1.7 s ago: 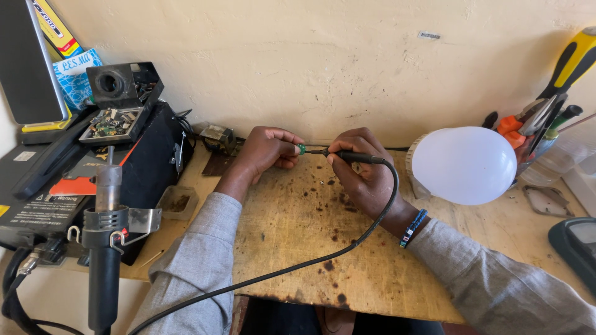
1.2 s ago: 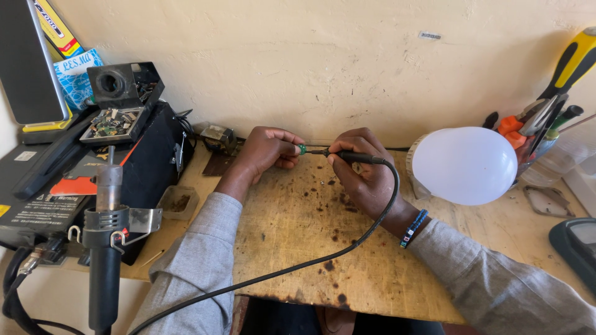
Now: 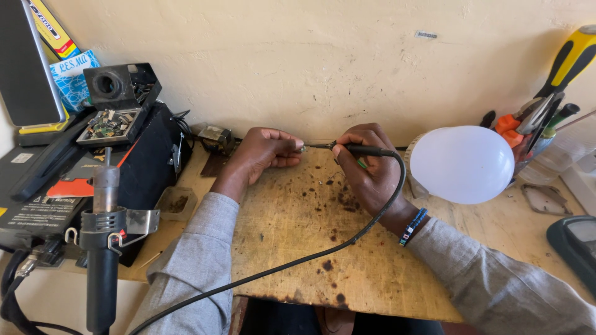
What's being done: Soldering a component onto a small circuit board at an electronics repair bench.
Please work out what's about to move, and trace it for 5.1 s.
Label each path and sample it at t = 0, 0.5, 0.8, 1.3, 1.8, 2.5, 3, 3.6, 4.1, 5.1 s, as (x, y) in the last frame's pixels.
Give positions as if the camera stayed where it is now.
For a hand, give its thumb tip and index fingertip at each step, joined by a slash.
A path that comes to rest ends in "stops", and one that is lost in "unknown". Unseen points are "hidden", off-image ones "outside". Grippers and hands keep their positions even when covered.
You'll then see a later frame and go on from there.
black soldering iron: (357, 149) (353, 152) (352, 153) (349, 154) (348, 156) (347, 159) (347, 160) (345, 159) (346, 159) (348, 152)
right hand: (341, 141)/(343, 140) (334, 146)/(337, 142) (334, 147)/(334, 145) (333, 149)/(331, 146) (330, 152)/(329, 151) (330, 153)/(326, 152) (329, 153)/(325, 152) (328, 152)/(325, 150) stops

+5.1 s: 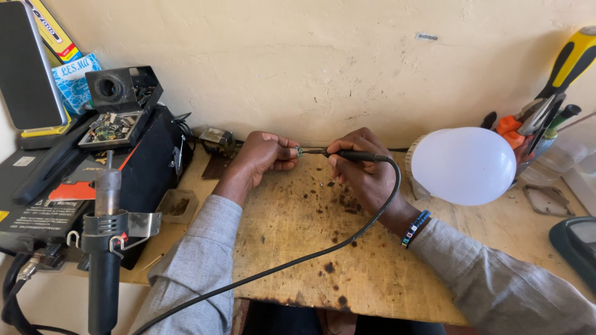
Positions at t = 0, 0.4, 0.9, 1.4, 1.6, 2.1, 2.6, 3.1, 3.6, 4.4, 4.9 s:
black soldering iron: (350, 154) (349, 155) (357, 145) (361, 143) stops
small green circuit board: (299, 152) (300, 139) (304, 141) (306, 139) (308, 141) (314, 191) (318, 189) hidden hidden (303, 140) (314, 139)
left hand: (297, 152)/(296, 146) (296, 141)/(296, 135) (301, 144)/(301, 134) (305, 143)/(304, 131) (304, 144)/(305, 132) (307, 151)/(308, 139) (320, 206)/(319, 185) (321, 198)/(316, 189) (308, 181)/(306, 170) (305, 149)/(303, 136) (316, 150)/(312, 132)
right hand: (331, 156)/(330, 150) (333, 151)/(331, 146) (342, 143)/(344, 135) (346, 138)/(349, 133) stops

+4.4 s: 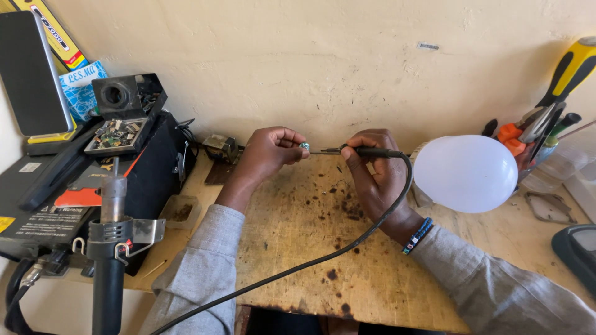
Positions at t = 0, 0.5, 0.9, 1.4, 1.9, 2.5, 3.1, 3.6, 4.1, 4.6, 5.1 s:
black soldering iron: (365, 152) (364, 152) (365, 151) (364, 152) (365, 152) (365, 151) (364, 152) (365, 151) (386, 139) (380, 124) (195, 84)
small green circuit board: (304, 146) (315, 146) (317, 146) (318, 148) (318, 145) (310, 137) (313, 149) (315, 153) hidden hidden hidden
left hand: (306, 156)/(304, 142) (317, 156)/(313, 139) (319, 155)/(316, 139) (319, 158)/(317, 139) (320, 153)/(320, 134) (308, 132)/(310, 130) (313, 141)/(313, 143) (315, 144)/(314, 146) (320, 164)/(322, 161) (365, 194)/(366, 185) (339, 169)/(337, 162)
right hand: (349, 144)/(351, 140) (348, 145)/(351, 142) (348, 144)/(352, 141) (349, 144)/(353, 141) (349, 144)/(352, 141) (349, 143)/(353, 141) (349, 144)/(352, 142) (349, 144)/(353, 142) (366, 130)/(372, 132) (357, 115)/(368, 113) (162, 89)/(175, 90)

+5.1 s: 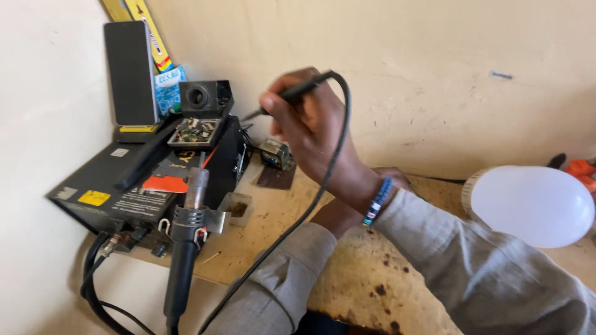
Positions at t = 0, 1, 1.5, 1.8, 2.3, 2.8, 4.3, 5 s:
black soldering iron: (291, 95) (184, 99) stops
large white LED bulb: (529, 205) (529, 205) (529, 205) (527, 222) (390, 178) (314, 169) (308, 160) (308, 160)
left hand: (391, 186)/(388, 178) (376, 168)/(376, 166) (411, 176)/(409, 177) (474, 191)/(452, 214) (431, 161)/(399, 131) (336, 191)/(346, 148) (418, 168)/(430, 167) (543, 206)/(538, 207)
right hand: (264, 96)/(271, 98) (247, 93)/(228, 83) (494, 154)/(526, 169) (495, 203)/(510, 158) (421, 178)/(419, 156) (413, 188)/(409, 184) (416, 204)/(413, 202) (408, 172)/(409, 169)

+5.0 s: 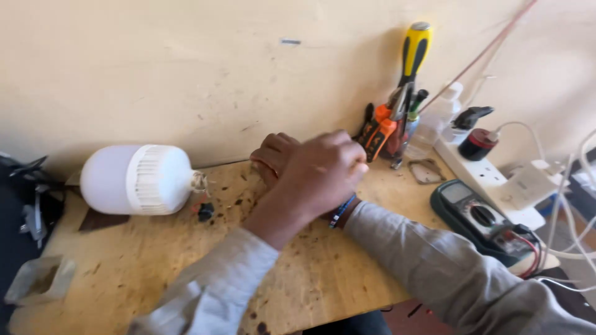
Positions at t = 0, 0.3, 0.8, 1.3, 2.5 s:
left hand: (362, 159)/(359, 161) (400, 171)/(398, 171) (406, 173)/(402, 173) (255, 202)/(255, 206) (192, 119)/(194, 115)
right hand: (250, 160)/(251, 157) (258, 164)/(259, 165) (260, 167)/(260, 166) (265, 178)/(262, 172) (267, 173)/(262, 179)

